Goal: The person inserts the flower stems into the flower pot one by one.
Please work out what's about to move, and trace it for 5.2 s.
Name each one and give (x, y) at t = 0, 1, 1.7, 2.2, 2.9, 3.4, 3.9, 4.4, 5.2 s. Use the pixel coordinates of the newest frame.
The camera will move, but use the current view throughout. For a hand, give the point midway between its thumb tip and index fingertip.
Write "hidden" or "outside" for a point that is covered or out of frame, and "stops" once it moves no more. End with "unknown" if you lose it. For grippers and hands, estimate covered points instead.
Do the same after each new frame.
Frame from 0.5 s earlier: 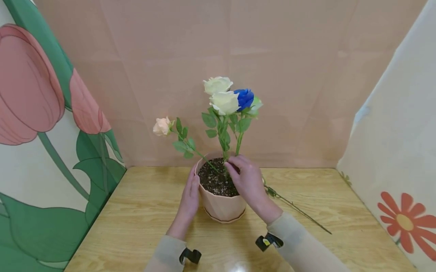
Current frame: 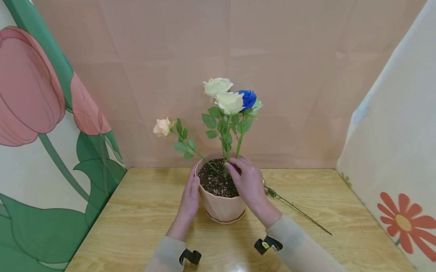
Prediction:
peach rose with dark stem: (283, 199) (283, 199) (283, 199) (283, 199) (281, 197) (282, 197) (282, 186) (289, 164) (301, 136)
right hand: (233, 164) (244, 163) (286, 175) (296, 191) (297, 199) (295, 202) (298, 195) (299, 178) (299, 156)

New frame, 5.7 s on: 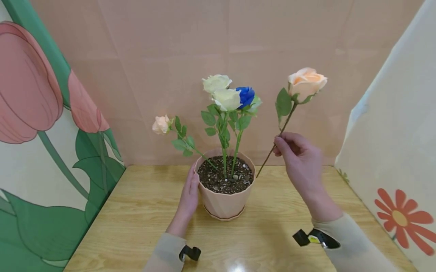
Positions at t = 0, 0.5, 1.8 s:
peach rose with dark stem: (288, 119) (261, 120) (239, 135)
right hand: (284, 140) (260, 142) (240, 153)

